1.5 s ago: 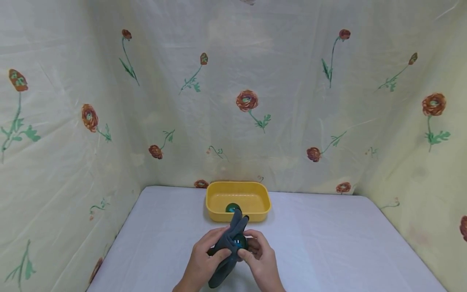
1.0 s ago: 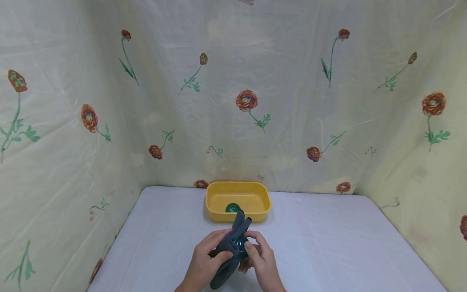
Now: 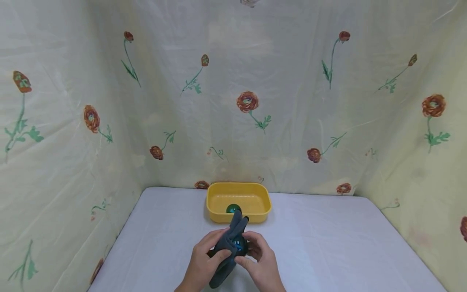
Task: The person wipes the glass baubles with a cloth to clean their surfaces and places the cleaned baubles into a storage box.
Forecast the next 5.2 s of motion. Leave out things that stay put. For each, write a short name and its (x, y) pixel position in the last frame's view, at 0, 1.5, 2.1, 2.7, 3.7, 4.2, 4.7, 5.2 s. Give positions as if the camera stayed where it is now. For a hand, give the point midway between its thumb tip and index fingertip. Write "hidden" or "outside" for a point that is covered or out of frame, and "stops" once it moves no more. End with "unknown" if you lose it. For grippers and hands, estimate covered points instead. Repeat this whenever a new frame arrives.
right hand: (246, 235) (255, 231) (257, 228) (253, 232) (248, 238) (251, 234) (253, 232) (254, 232)

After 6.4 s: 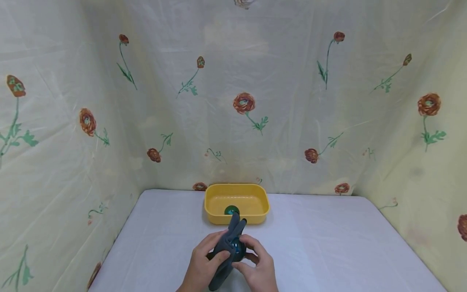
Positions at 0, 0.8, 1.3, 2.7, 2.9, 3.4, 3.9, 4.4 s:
right hand: (244, 241) (248, 236) (253, 234) (246, 241) (245, 242) (248, 238) (251, 236) (254, 234)

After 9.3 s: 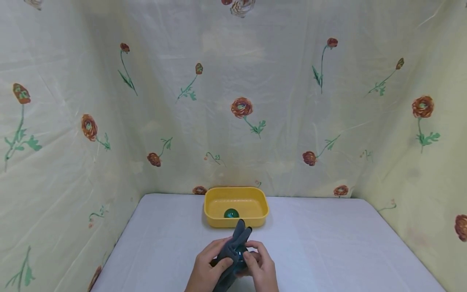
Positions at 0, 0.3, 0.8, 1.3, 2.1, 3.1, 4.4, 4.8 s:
right hand: (253, 236) (253, 237) (253, 237) (247, 239) (245, 243) (254, 237) (246, 244) (244, 243)

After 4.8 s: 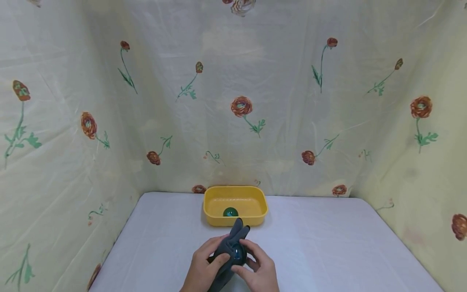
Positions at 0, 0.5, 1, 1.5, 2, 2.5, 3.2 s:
dark gray cloth: (227, 250) (225, 248) (221, 248) (214, 246) (206, 244) (213, 249) (225, 253)
blue glass bauble: (238, 255) (237, 256) (236, 251) (242, 242) (249, 228) (253, 218) (253, 208)
left hand: (240, 235) (239, 235) (235, 232) (222, 226) (215, 227) (223, 235) (237, 244)
right hand: (243, 241) (243, 243) (244, 239) (251, 230) (257, 218) (260, 209) (258, 201)

